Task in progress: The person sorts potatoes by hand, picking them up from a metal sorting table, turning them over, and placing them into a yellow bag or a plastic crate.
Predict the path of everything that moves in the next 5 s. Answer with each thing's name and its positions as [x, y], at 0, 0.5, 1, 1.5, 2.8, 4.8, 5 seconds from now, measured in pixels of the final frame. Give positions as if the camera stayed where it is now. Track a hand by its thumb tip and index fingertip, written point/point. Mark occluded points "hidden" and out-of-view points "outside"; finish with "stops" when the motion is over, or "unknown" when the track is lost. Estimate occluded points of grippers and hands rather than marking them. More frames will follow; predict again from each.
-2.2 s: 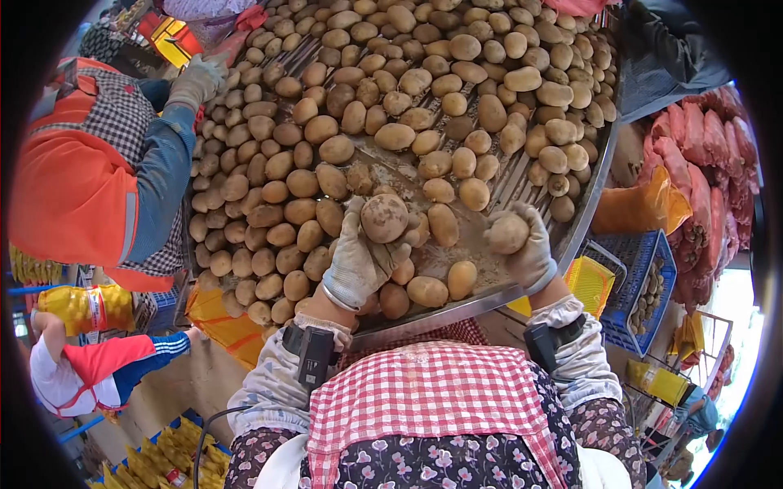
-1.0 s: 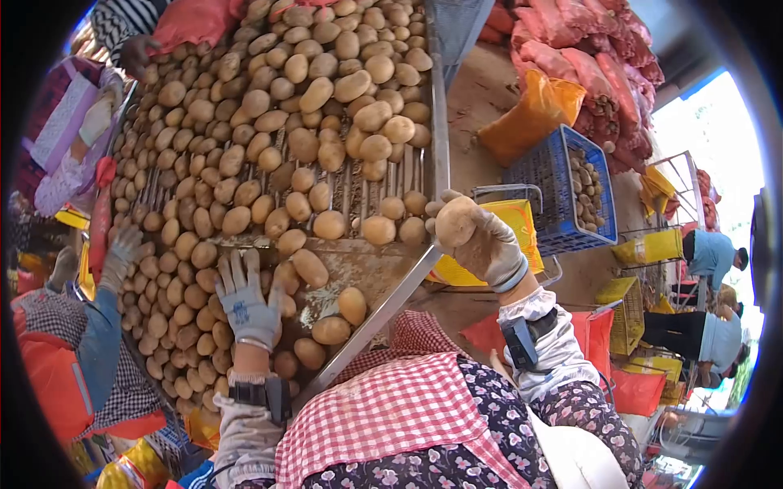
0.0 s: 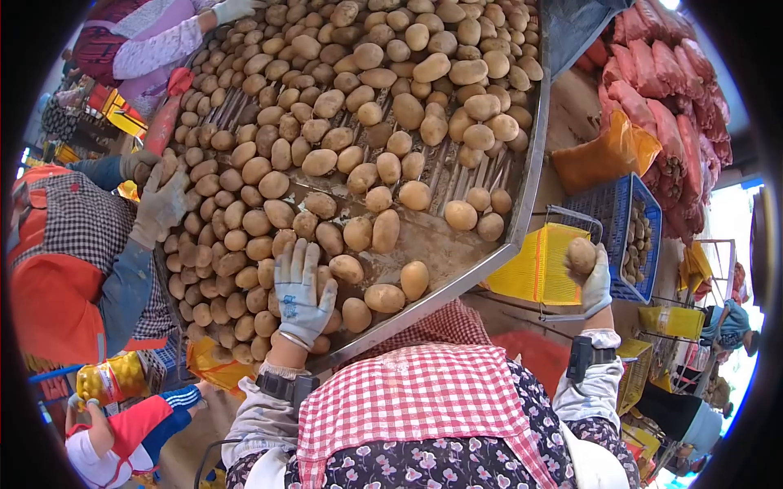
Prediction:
handful of three potatoes: hidden hidden hidden hidden [425, 187] [614, 401] hidden
left hand: [331, 279]/[311, 241] [345, 298]/[327, 256] [321, 213]/[321, 188] [362, 182]/[366, 174] [230, 201]/[217, 201] [330, 273]/[319, 235] [333, 305]/[311, 263]
right hand: [595, 244]/[584, 236] [407, 222]/[405, 195] [398, 151]/[409, 127] [427, 138]/[417, 133] [453, 168]/[416, 160] [625, 391]/[629, 387] [623, 384]/[622, 377]

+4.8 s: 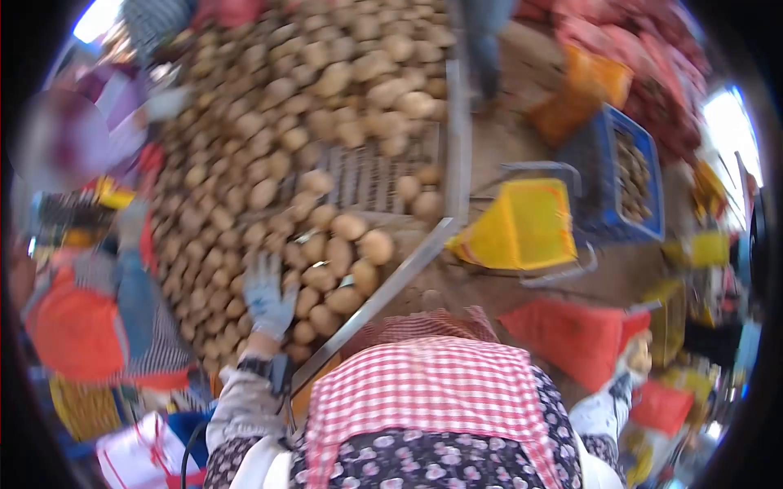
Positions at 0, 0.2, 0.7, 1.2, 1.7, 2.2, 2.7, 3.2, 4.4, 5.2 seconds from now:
left hand: [293, 285]/[274, 255] [301, 312]/[273, 279] [254, 349]/[225, 329] [256, 361]/[234, 340] [235, 347]/[215, 323] [187, 300]/[183, 295] [214, 298]/[200, 276] [239, 307]/[204, 287] [243, 321]/[216, 307] [253, 347]/[224, 335]
right hand: [648, 342]/[652, 337] [645, 335]/[643, 327] [328, 318]/[311, 298] [295, 347]/[273, 323] [273, 294]/[258, 266] [309, 279]/[300, 260] [229, 283]/[237, 287] [247, 274]/[232, 295] [514, 179]/[524, 156] [275, 257]/[257, 228]

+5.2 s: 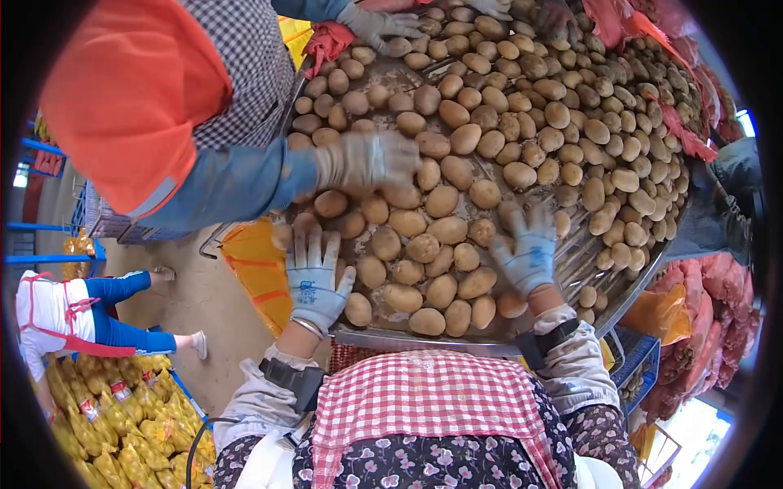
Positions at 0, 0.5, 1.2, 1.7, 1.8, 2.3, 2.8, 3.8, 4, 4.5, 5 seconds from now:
handful of smooth pale potatoes: hidden hidden hidden hidden hidden hidden [559, 226] [502, 225] [487, 225] [503, 243] [499, 221]
left hand: [361, 273]/[344, 231] [388, 261]/[375, 212] [428, 172]/[420, 126] [417, 253]/[406, 204] [422, 254]/[420, 207] [419, 235]/[403, 187] [410, 209]/[393, 161] [360, 178]/[347, 146] [450, 168]/[449, 128] [344, 121]/[332, 114] [340, 112]/[321, 94]
right hand: [491, 240]/[506, 203] [466, 251]/[472, 212] [468, 164]/[479, 123] [479, 228]/[482, 198] [489, 193]/[493, 164] [490, 143]/[498, 129] [565, 208]/[552, 196] [454, 201]/[460, 186] [491, 181]/[462, 188] [513, 187]/[467, 202] [518, 190]/[481, 191]

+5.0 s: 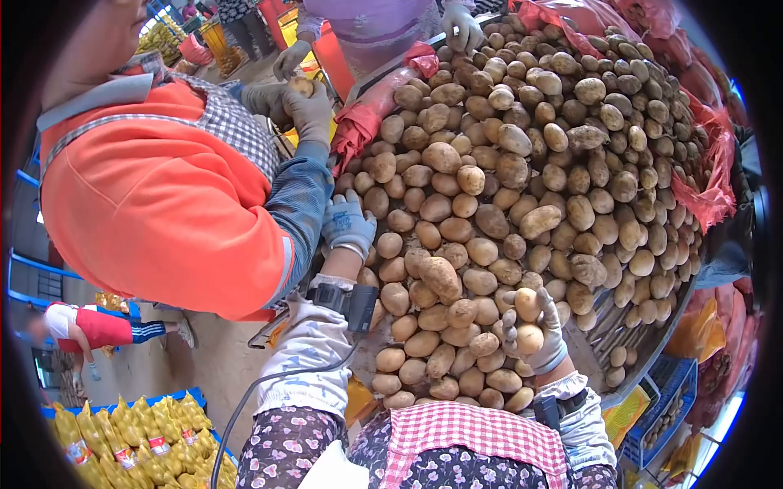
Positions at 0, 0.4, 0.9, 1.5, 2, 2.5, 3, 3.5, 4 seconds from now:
handful of smooth pale potatoes: [529, 323] [536, 332] [531, 322] [538, 322] [541, 339] [548, 345] [536, 322] [532, 287] [530, 271]
handful of small potatoes: hidden hidden hidden hidden hidden [417, 218] [427, 237] [449, 234] [480, 243]
left hand: [370, 215]/[349, 196] [371, 236]/[358, 209] [442, 251]/[430, 228] [411, 223]/[413, 187] [413, 222]/[407, 183] [417, 232]/[414, 200] [443, 225]/[439, 216] [459, 217]/[457, 216] [482, 216]/[491, 219]
right hand: [545, 290]/[512, 296] [556, 302]/[521, 307] [561, 294]/[517, 288] [573, 304]/[533, 289] [575, 326]/[539, 310] [582, 329]/[551, 312] [570, 306]/[538, 287] [569, 263]/[537, 247] [557, 242]/[525, 240]

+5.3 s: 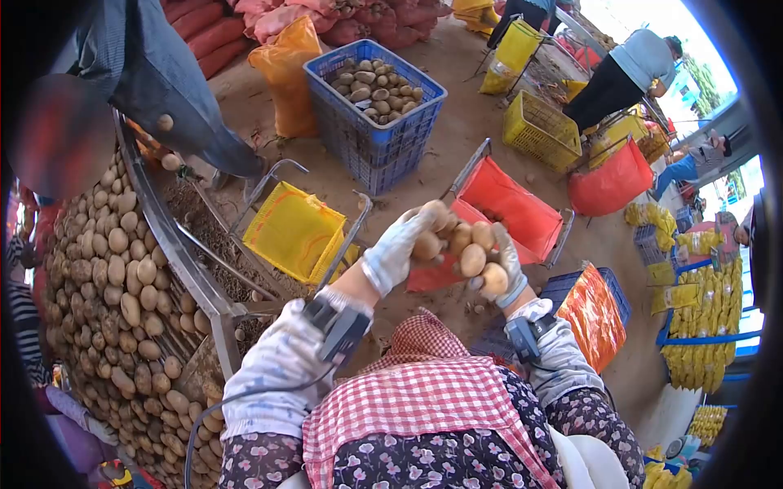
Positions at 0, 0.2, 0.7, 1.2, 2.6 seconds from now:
handful of smooth pale potatoes: [478, 254] [521, 226] hidden hidden hidden
handful of small potatoes: [431, 231] [498, 196] hidden hidden hidden
left hand: [424, 210]/[439, 213] [482, 196]/[472, 195] [213, 391]/[230, 385] [190, 472]/[173, 473] [163, 463]/[161, 466]
right hand: [496, 223]/[458, 233] [545, 218]/[512, 216] [326, 220]/[339, 252] [186, 421]/[196, 416] [162, 426]/[174, 427]

